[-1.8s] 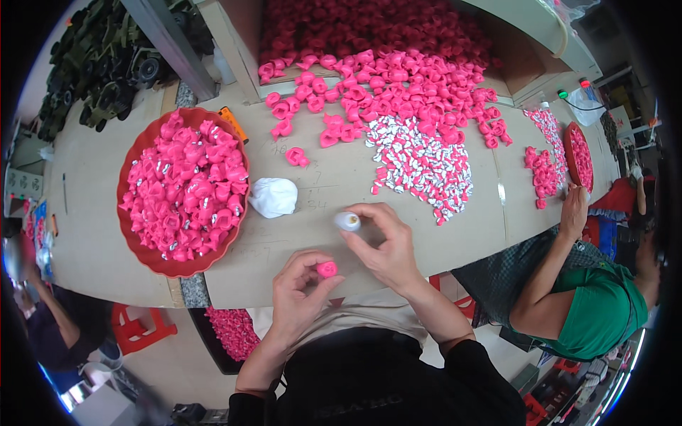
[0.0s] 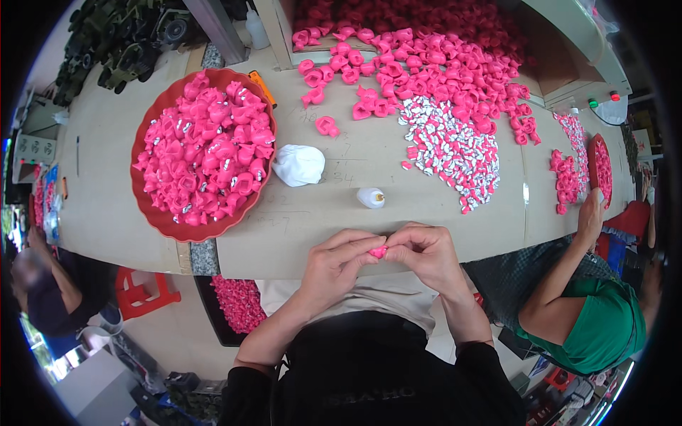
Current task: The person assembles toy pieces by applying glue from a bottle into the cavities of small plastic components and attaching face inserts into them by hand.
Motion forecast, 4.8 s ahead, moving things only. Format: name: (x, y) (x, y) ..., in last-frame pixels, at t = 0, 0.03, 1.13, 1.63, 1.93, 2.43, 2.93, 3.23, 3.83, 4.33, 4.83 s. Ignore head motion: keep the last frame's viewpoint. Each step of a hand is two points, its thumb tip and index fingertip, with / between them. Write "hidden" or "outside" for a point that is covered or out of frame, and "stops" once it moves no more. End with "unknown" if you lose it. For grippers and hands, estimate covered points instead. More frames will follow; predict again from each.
translucent glue bottle with yellow nozzle: (370, 197) (370, 197) (397, 205) (417, 257) (409, 258) (409, 258) (413, 253) (407, 216) (373, 199) stops
pink plastic toy shell: (326, 126) (326, 126) hidden (352, 231) (354, 233) (353, 232) (351, 233) (346, 243) (353, 250) (367, 248) (365, 245)
small white and pink face insert: (406, 165) (406, 165) (406, 165) (406, 165) (406, 165) (406, 165) (406, 165) (406, 165) (403, 165) (381, 243) (374, 243)
left hand: (368, 253)/(381, 240) (367, 252)/(381, 240) (345, 142)/(337, 119) (354, 241)/(356, 218) (356, 242)/(359, 223) (357, 239)/(360, 224) (356, 241)/(358, 225) (352, 255)/(347, 231) (357, 264)/(350, 239) (371, 262)/(369, 234) (368, 257)/(368, 231)
right hand: (385, 252)/(385, 246) (385, 252)/(385, 247) (387, 215)/(395, 190) (401, 266)/(412, 240) (394, 267)/(403, 241) (396, 265)/(404, 242) (400, 262)/(408, 238) (393, 229)/(401, 203) (412, 169)/(415, 163) (388, 251)/(389, 241) (382, 256)/(381, 246)

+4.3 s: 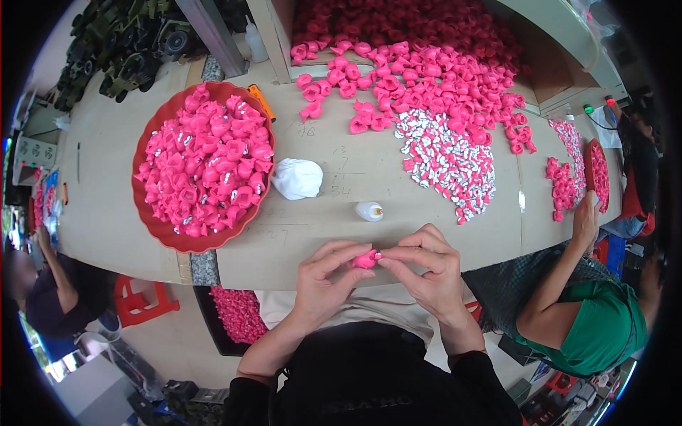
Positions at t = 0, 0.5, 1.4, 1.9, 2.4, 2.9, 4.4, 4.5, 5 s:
pink plastic toy shell: (365, 260) (364, 257) (338, 251) hidden hidden hidden hidden hidden hidden
small white and pink face insert: (378, 256) (372, 255) (346, 248) hidden hidden hidden hidden hidden hidden
left hand: (369, 273)/(368, 246) (366, 269)/(366, 243) (331, 255)/(336, 233) (314, 260)/(319, 250) (381, 189)/(368, 179) (373, 194)/(345, 185) (493, 201)/(492, 178) (496, 204)/(494, 182) (427, 232)/(399, 220)
right hand: (386, 263)/(386, 253) (380, 268)/(379, 258) (384, 266)/(383, 256) (371, 232)/(390, 193) (331, 335)/(323, 329) outside/(251, 415) outside outside (281, 412)/(254, 406)

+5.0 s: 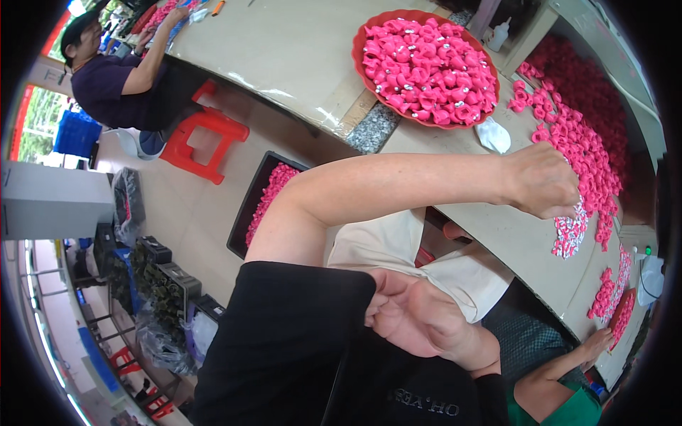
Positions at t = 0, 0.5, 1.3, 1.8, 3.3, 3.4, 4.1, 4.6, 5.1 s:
translucent glue bottle with yellow nozzle: (530, 192) (530, 192) (530, 192) (530, 192) (530, 192) (530, 192) (530, 192) (521, 191) (541, 235)
pink plastic toy shell: (543, 139) (543, 139) (543, 139) (543, 139) (543, 139) (543, 139) (543, 139) (543, 139) (535, 195)
left hand: (565, 219)/(553, 201) (523, 324)/(527, 321) outside/(522, 413) outside (538, 335)/(509, 404) (515, 393)/(500, 408) (461, 299)/(464, 297) (521, 149)/(525, 133) (525, 191)/(530, 181)
right hand: (419, 291)/(349, 280) (629, 237)/(611, 236) (540, 99)/(537, 87) (523, 118)/(522, 104) (502, 144)/(504, 140) (504, 151)/(505, 148) (543, 296)/(549, 292) (508, 197)/(525, 183) (525, 230)/(537, 220)

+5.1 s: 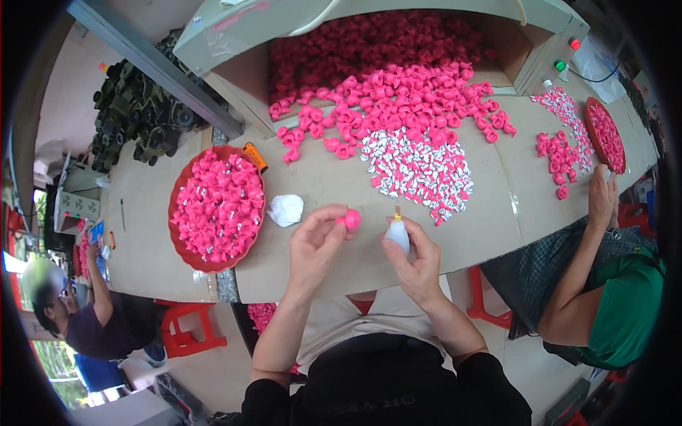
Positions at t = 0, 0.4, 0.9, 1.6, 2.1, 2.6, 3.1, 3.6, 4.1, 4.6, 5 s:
translucent glue bottle with yellow nozzle: (397, 235) (368, 250) (388, 274) (378, 272) (381, 272) (382, 269) (386, 252) (344, 226) stops
pink plastic toy shell: (352, 220) (347, 259) (336, 257) (336, 257) (335, 256) (335, 256) (333, 259) (336, 277) (358, 276) (368, 278) (366, 279)
small white and pink face insert: (438, 223) (438, 223) (438, 223) (438, 223) (438, 223) (438, 223) (438, 223) (438, 223) (435, 216) (375, 272) (375, 275)
left hand: (345, 224)/(344, 210) (347, 267)/(346, 245) (341, 268)/(338, 247) (345, 266)/(337, 250) (346, 265)/(338, 251) (344, 266)/(335, 250) (342, 270)/(335, 248) (343, 288)/(339, 271) (364, 287)/(359, 269) (373, 292)/(368, 271) (371, 289)/(369, 271)
right hand: (380, 246)/(388, 223) (358, 255)/(360, 229) (378, 283)/(385, 257) (372, 282)/(377, 258) (373, 284)/(379, 259) (374, 279)/(380, 255) (377, 265)/(383, 238) (385, 234)/(389, 219) (439, 226)/(443, 222) (384, 277)/(382, 268) (381, 283)/(377, 273)

